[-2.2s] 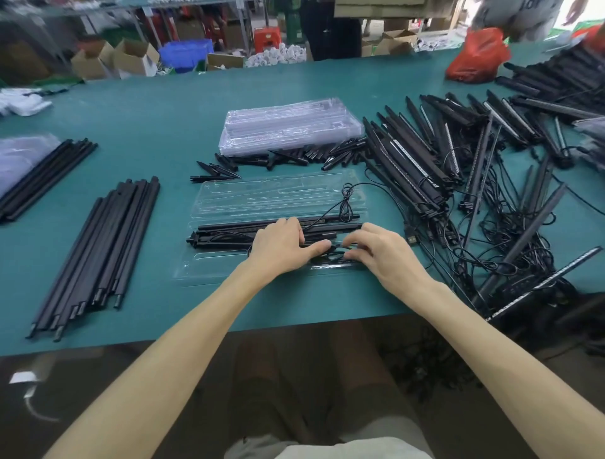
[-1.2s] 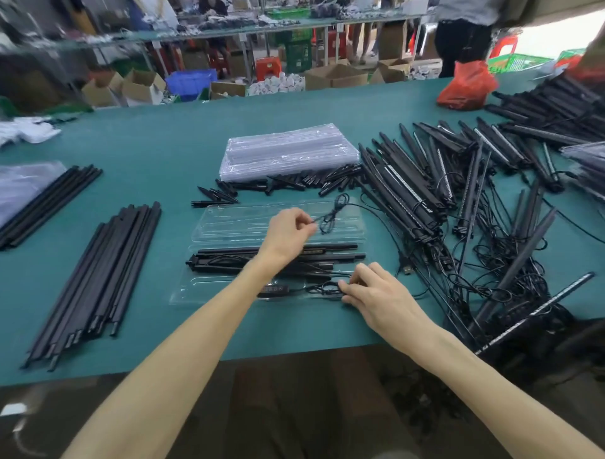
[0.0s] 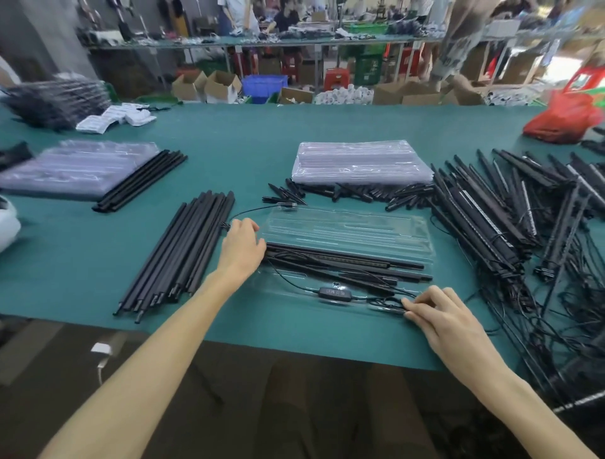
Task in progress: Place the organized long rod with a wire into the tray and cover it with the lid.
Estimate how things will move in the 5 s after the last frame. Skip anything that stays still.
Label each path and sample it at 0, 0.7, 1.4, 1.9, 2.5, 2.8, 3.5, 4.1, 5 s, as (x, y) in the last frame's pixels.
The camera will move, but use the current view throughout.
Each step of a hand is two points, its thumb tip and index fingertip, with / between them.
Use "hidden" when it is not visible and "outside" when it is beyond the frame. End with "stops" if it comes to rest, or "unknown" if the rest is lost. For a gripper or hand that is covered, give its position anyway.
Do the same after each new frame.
clear plastic clamshell tray: (342, 259) (342, 259) (351, 245) (352, 249) (354, 266) stops
black long rods with wire: (338, 271) (346, 260) (353, 260) (354, 261) (357, 264) (375, 267) stops
left hand: (261, 239)/(256, 231) (262, 228)/(253, 237) (260, 237)/(267, 217) (241, 181)/(281, 214) (291, 241)/(304, 236) (351, 257)/(356, 243) (360, 269)/(370, 246) (361, 268)/(369, 245) (354, 269)/(368, 246)
right hand: (411, 320)/(407, 308) (419, 312)/(415, 296) (418, 310)/(415, 298) (418, 308)/(415, 297) (419, 307)/(417, 296) (420, 310)/(419, 295) (434, 328)/(425, 303) (426, 326)/(425, 294) (435, 283)/(448, 291)

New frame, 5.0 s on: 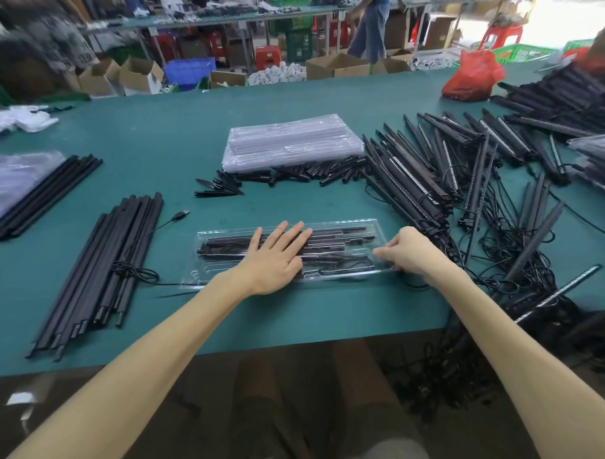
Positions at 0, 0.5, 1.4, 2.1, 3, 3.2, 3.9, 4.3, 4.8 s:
clear plastic clamshell tray: (293, 254) (290, 254) (291, 258) (289, 256) (290, 257) (290, 251) (292, 248) (291, 249) (300, 241)
black long rods with wire: (304, 250) (304, 250) (304, 250) (304, 250) (304, 250) (304, 250) (285, 245) (283, 247) (288, 239)
left hand: (296, 253)/(308, 227) (294, 253)/(307, 227) (295, 255)/(307, 229) (295, 254)/(306, 229) (297, 255)/(307, 228) (291, 251)/(294, 225) (256, 266)/(260, 246) (226, 263)/(229, 257) (188, 249)/(185, 242)
right hand: (374, 252)/(388, 257) (372, 257)/(377, 267) (376, 267)/(374, 274) (376, 267)/(375, 272) (376, 265)/(375, 271) (376, 258)/(375, 264) (381, 251)/(381, 257) (377, 250)/(378, 257) (383, 247)/(382, 253)

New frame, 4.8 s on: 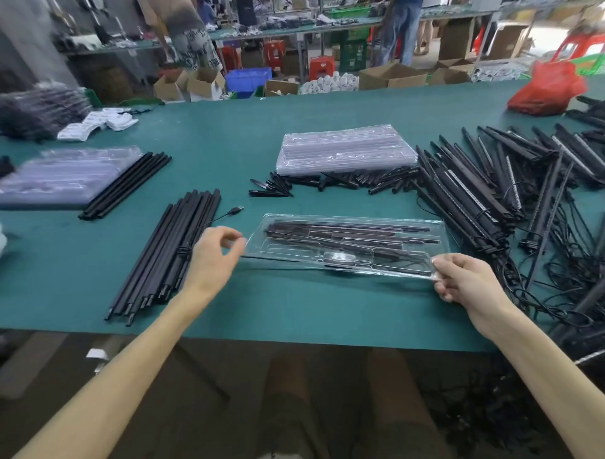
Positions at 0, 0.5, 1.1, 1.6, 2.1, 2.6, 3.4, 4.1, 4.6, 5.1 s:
clear plastic clamshell tray: (347, 246) (351, 244) (352, 242) (350, 243) (350, 239) (359, 242) (363, 248) (362, 241) (365, 246) (365, 248)
black long rods with wire: (342, 240) (344, 237) (347, 235) (350, 240) (353, 236) (361, 243) (353, 247) (355, 241) (356, 247) (356, 248)
left hand: (243, 242)/(241, 235) (255, 241)/(247, 257) (255, 239)/(249, 238) (312, 264)/(325, 240) (317, 251)/(333, 242) (328, 240)/(333, 240) (337, 249)/(332, 241) (341, 245)/(335, 237) (338, 249)/(333, 241) (337, 252)/(333, 245)
right hand: (433, 261)/(431, 266) (434, 260)/(432, 265) (433, 261)/(433, 271) (433, 261)/(431, 272) (432, 262)/(433, 273) (403, 240)/(411, 235) (367, 253)/(367, 248) (359, 247)/(367, 240) (359, 251)/(368, 245) (363, 256)/(372, 249)

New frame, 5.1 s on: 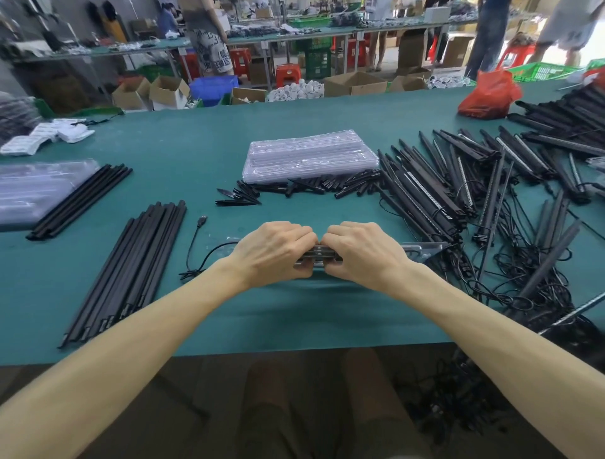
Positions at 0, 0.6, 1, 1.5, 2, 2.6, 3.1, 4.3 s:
clear plastic clamshell tray: (331, 252) (330, 254) (330, 254) (330, 254) (330, 255) (329, 264) (320, 262) (267, 128)
black long rods with wire: (320, 253) (319, 255) (320, 254) (319, 255) (318, 255) (323, 262) (315, 261) (265, 127)
left hand: (304, 257)/(299, 251) (303, 258)/(300, 251) (302, 261)/(301, 254) (303, 264)/(302, 254) (304, 262)/(302, 253) (309, 262)/(303, 260) (288, 257)/(286, 255) (256, 241)/(249, 221)
right hand: (329, 259)/(337, 252) (330, 260)/(335, 251) (327, 259)/(331, 251) (326, 258)/(330, 250) (328, 261)/(333, 253) (328, 281)/(333, 256) (407, 244)/(396, 243) (337, 173)/(319, 168)

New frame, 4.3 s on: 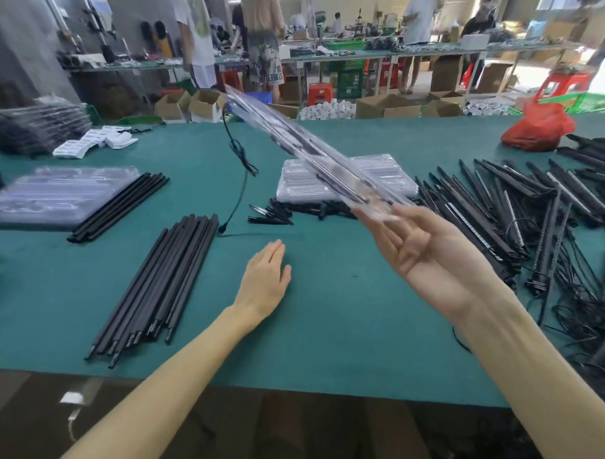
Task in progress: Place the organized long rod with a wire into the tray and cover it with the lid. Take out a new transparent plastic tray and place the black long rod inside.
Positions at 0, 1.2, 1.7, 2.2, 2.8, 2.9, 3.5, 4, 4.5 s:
clear plastic clamshell tray: (317, 156) (245, 182) (235, 178) (230, 180) stops
black long rods with wire: (315, 154) (248, 182) (240, 179) (235, 180) stops
left hand: (287, 265)/(281, 243) (287, 264)/(292, 253) unknown
right hand: (392, 210)/(368, 201) (241, 200)/(243, 207) (229, 203)/(220, 205) (256, 192)/(263, 183) (354, 189)/(348, 191) (350, 190)/(347, 191) (344, 191)/(346, 189) (346, 186)/(347, 190) (351, 175)/(349, 179)

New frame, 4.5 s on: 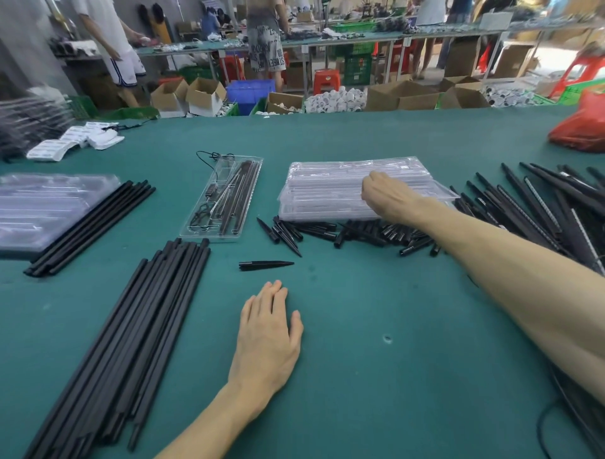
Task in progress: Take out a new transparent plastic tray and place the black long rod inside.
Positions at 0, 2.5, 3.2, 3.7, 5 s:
clear plastic clamshell tray: (362, 186) (357, 186) (357, 184) (359, 184) (359, 136)
left hand: (294, 309)/(284, 284) (295, 310)/(285, 287) (294, 311)/(284, 286) (295, 306)/(287, 276) (350, 235)/(348, 205)
right hand: (375, 189)/(372, 194) (362, 195)/(369, 192) (362, 191)/(360, 193) (366, 197)/(357, 198) (381, 131)/(366, 127)

